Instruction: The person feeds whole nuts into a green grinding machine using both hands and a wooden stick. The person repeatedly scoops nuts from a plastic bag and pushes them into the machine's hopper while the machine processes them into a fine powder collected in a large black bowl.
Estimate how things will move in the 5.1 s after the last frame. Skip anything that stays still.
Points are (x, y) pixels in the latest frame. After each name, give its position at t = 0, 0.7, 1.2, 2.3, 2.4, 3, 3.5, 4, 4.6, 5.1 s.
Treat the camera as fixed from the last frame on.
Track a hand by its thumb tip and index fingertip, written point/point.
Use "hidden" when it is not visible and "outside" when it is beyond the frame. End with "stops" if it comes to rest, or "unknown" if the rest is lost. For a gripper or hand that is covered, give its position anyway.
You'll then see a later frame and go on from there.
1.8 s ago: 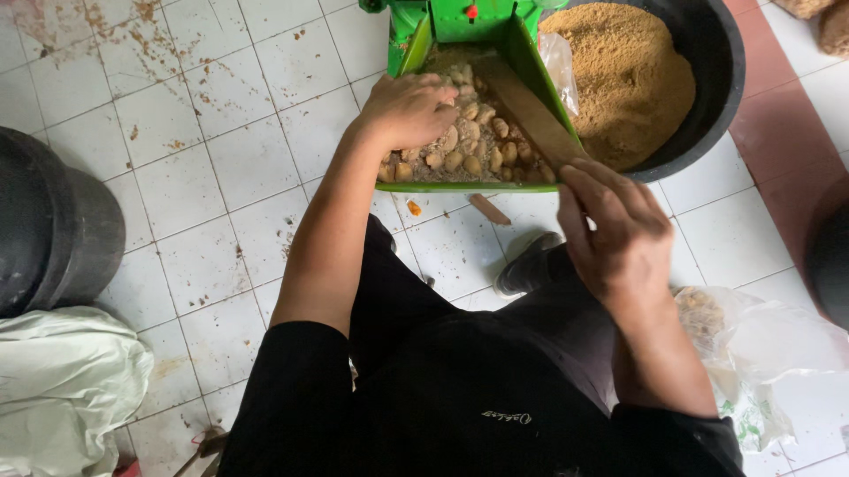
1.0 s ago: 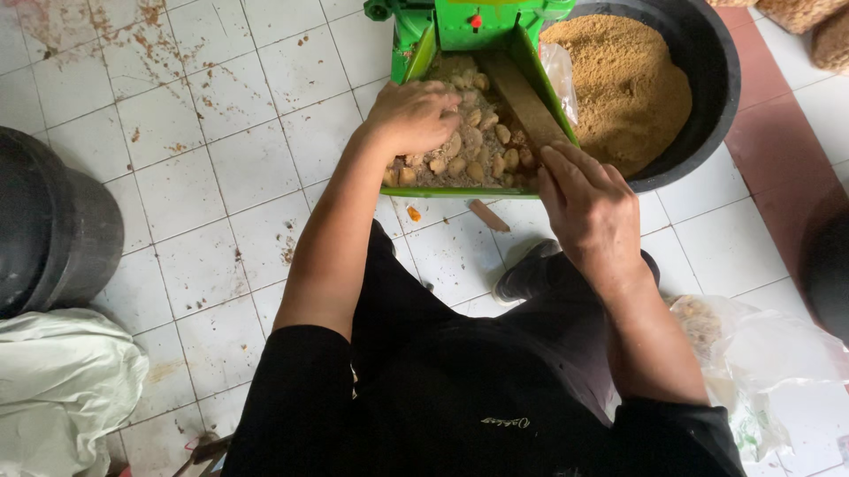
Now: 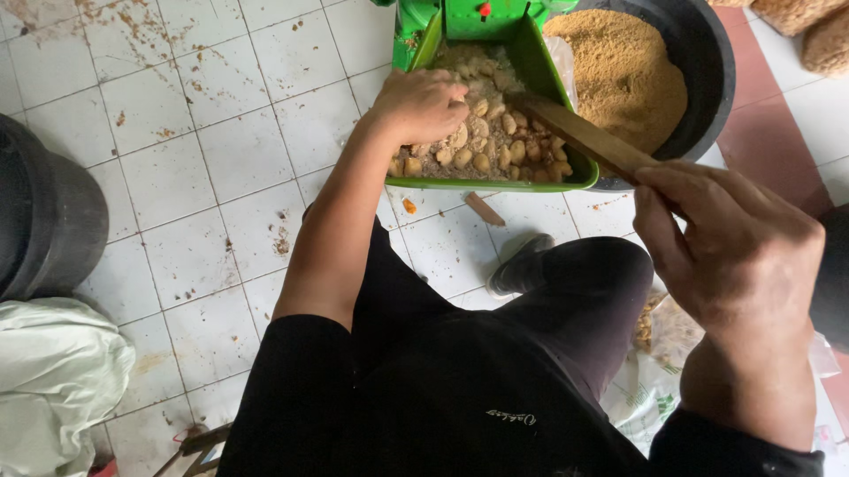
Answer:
flat wooden stick: (597, 143) (551, 131) (541, 122) (532, 108) (541, 108) (521, 115) (531, 107) (619, 172) (622, 152) (573, 159)
left hand: (457, 108)/(456, 97) (460, 109)/(463, 95) (460, 108)/(462, 96) (464, 114)/(462, 93) (462, 116)/(462, 92) (456, 114)/(459, 97) (457, 115)/(458, 92) (450, 126)/(451, 100) (443, 139)/(452, 117) (445, 139)/(460, 121)
right hand: (651, 202)/(665, 194) (565, 191)/(575, 175) (557, 181)/(563, 162) (548, 170)/(552, 148) (557, 169)/(562, 148) (541, 168)/(547, 148) (547, 164)/(550, 140) (727, 229)/(711, 229) (767, 268)/(742, 264) (626, 281)/(652, 246)

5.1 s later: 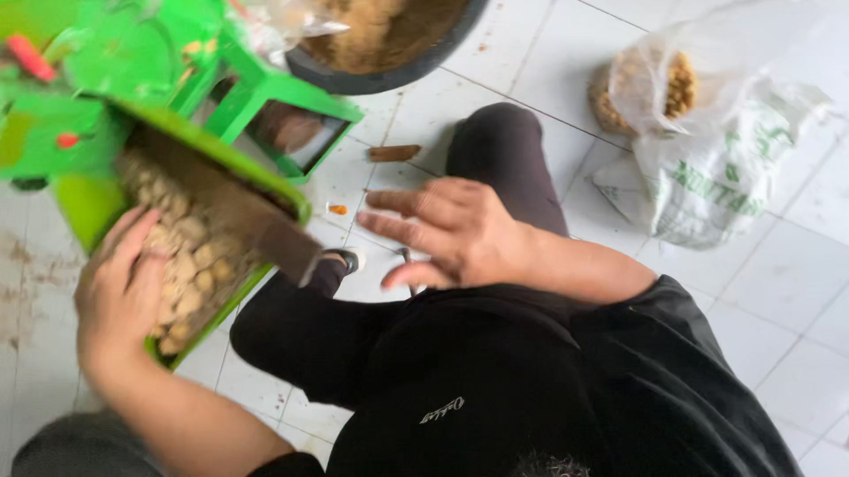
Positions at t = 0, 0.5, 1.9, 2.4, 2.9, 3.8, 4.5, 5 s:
clear plastic bag of nuts: (657, 87) (631, 64) (555, 122) (564, 130) stops
handful of yellow nuts: hidden hidden hidden (546, 141) (450, 54) (110, 160) stops
left hand: (156, 251)/(154, 212) (141, 281)/(133, 249) (135, 296)/(132, 253) (160, 262)/(146, 218) (187, 200)/(162, 166) (194, 209)/(165, 177) (157, 298)/(131, 259) (143, 311)/(120, 273)
right hand: (396, 268)/(389, 207) (604, 98)/(602, 96) (505, 139)/(504, 124) (527, 140)/(532, 122) (470, 85)/(438, 34) (559, 62)/(556, 72) (520, 122)/(524, 117) (517, 132)/(518, 128)

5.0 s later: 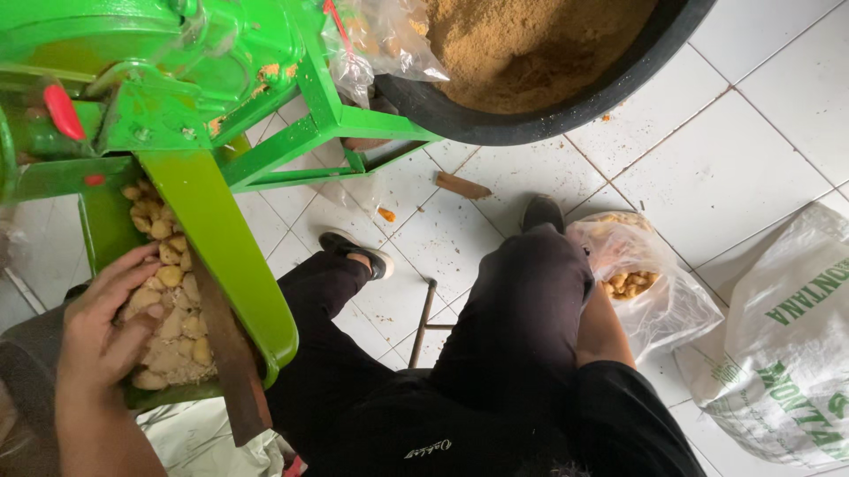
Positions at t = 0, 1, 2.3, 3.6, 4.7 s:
flat wooden stick: (225, 342) (225, 342) (225, 342) outside (98, 382)
handful of yellow nuts: hidden (680, 260) (274, 187) hidden hidden
left hand: (156, 308)/(151, 266) (182, 222)/(195, 191) (237, 192)/(244, 153) (177, 165)/(222, 171) (195, 259)/(203, 204)
right hand: (609, 227)/(612, 222) (660, 273)/(666, 261) (70, 351)/(112, 223) (127, 416)/(61, 457) (244, 389)/(215, 408)

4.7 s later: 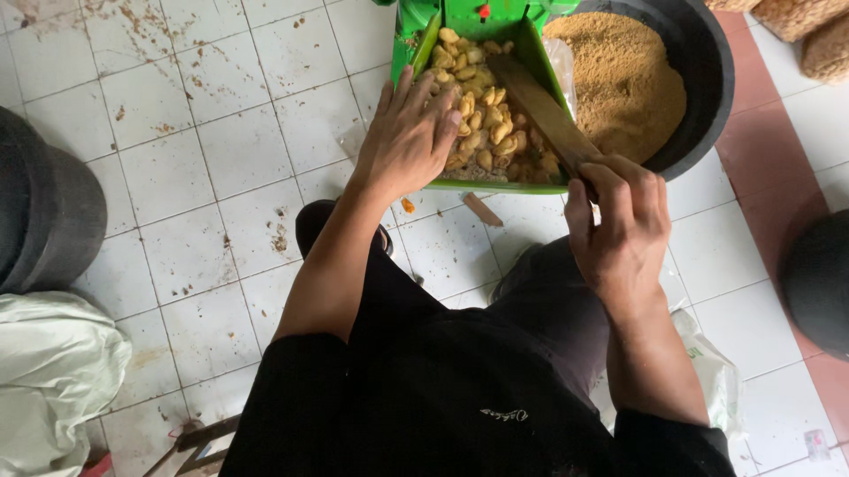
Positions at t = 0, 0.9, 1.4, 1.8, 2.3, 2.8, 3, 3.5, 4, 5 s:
flat wooden stick: (547, 119) (543, 104) (564, 137) (595, 141) (610, 151) (586, 150) (553, 119) (584, 145) (556, 122) (542, 110)
right hand: (577, 183)/(592, 175) (569, 175)/(583, 162) (600, 201)/(613, 199) (674, 215)/(685, 215) (730, 223)/(722, 223) (627, 219)/(644, 213) (586, 186)/(599, 172) (634, 204)/(647, 207) (594, 181)/(606, 169) (570, 182)/(581, 165)

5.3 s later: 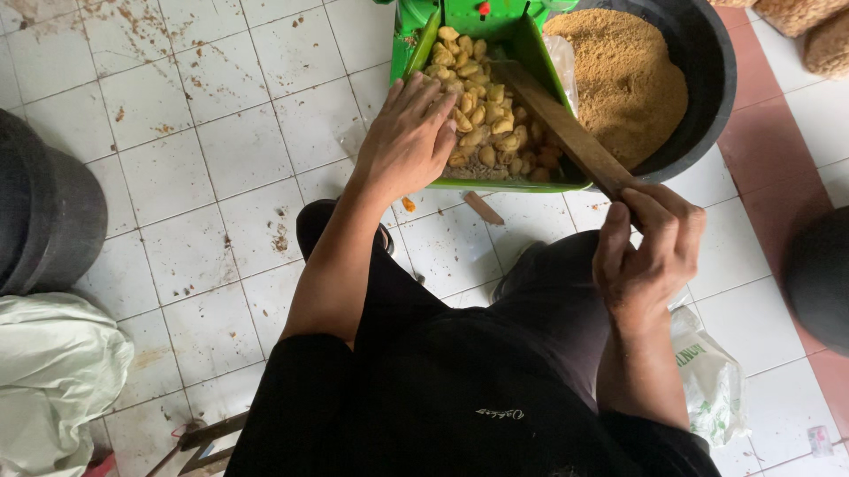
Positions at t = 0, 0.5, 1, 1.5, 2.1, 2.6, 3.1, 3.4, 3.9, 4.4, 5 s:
flat wooden stick: (568, 130) (563, 124) (548, 110) (543, 110) (538, 114) (537, 117) (540, 124) (537, 126) (532, 120) (554, 123) (564, 134)
left hand: (451, 125)/(448, 88) (451, 125)/(450, 92) (449, 124)/(450, 91) (452, 126)/(452, 94) (450, 124)/(451, 91) (450, 124)/(451, 90) (449, 125)/(451, 87) (452, 128)/(452, 95) (454, 126)/(451, 87) (455, 124)/(450, 85) (493, 70)/(508, 77)
right hand: (622, 196)/(629, 195) (611, 179)/(620, 179) (582, 177)/(593, 167) (567, 169)/(593, 157) (553, 182)/(578, 178) (550, 177)/(582, 176) (554, 179)/(583, 178) (550, 176)/(580, 174) (543, 173)/(572, 167) (587, 174)/(610, 176) (596, 174)/(618, 177)

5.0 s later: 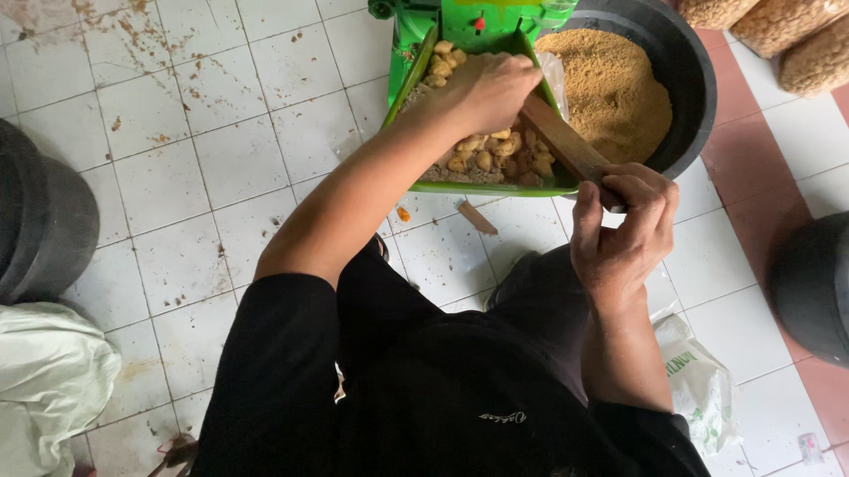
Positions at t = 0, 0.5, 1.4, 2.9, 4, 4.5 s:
flat wooden stick: (560, 138) (547, 119) (577, 137) (547, 122) (569, 144) (622, 209)
left hand: (491, 80)/(506, 87) (451, 64)/(447, 66) (457, 74)/(481, 68) (450, 83)/(444, 94) (459, 72)/(489, 69) (474, 102)/(478, 110)
right hand: (591, 177)/(612, 180) (570, 161)/(595, 157) (633, 178)/(654, 191) (570, 181)/(591, 176) (622, 195)/(635, 195) (723, 302)/(730, 290)

